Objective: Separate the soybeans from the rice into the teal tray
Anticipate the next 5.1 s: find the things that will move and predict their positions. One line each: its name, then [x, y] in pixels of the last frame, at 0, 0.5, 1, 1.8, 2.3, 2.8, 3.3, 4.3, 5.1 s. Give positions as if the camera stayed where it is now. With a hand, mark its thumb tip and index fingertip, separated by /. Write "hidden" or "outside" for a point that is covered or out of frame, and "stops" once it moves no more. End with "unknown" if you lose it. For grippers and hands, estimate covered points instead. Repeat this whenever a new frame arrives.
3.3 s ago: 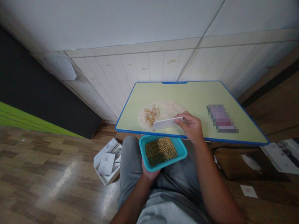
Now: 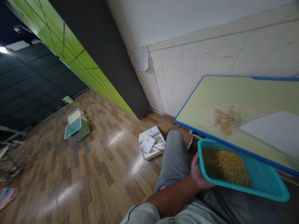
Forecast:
white plastic scraper card: hidden hidden outside [275, 137] [256, 139] [298, 139] [284, 139] [278, 139] [282, 140]
teal tray with beans: [236, 169] [235, 169] [234, 167] [228, 166] stops
left hand: [204, 152]/[221, 155] [205, 152]/[222, 155] [207, 151]/[220, 153] [205, 150]/[219, 151] [206, 151]/[219, 151] [204, 151]/[215, 152] [204, 153]/[214, 153] stops

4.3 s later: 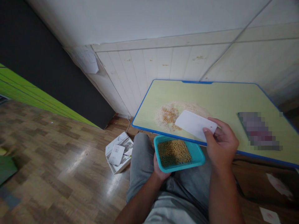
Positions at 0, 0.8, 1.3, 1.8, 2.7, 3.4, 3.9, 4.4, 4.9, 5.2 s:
white plastic scraper card: [195, 125] [197, 125] [196, 126] [196, 127] [196, 129] [195, 129] [196, 129] [202, 126] [193, 129] [193, 129]
right hand: [203, 128]/[207, 121] [204, 127]/[208, 120] [204, 128]/[207, 121] [203, 129]/[207, 122] [204, 129]/[208, 123] [203, 129]/[206, 123] [205, 129]/[209, 123] [210, 128]/[215, 122] [202, 130]/[204, 123] [202, 130]/[204, 124]

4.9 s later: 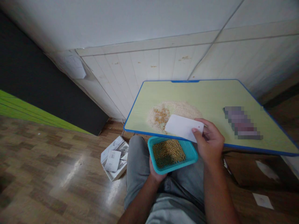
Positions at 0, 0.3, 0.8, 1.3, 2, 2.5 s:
white plastic scraper card: [184, 128] [184, 128] [183, 128] [184, 128] [183, 128] [193, 118]
right hand: [191, 128]/[194, 121] [191, 128]/[193, 122] [191, 128]/[193, 121] [192, 128]/[194, 122] [190, 128]/[192, 121] [199, 120]/[205, 114]

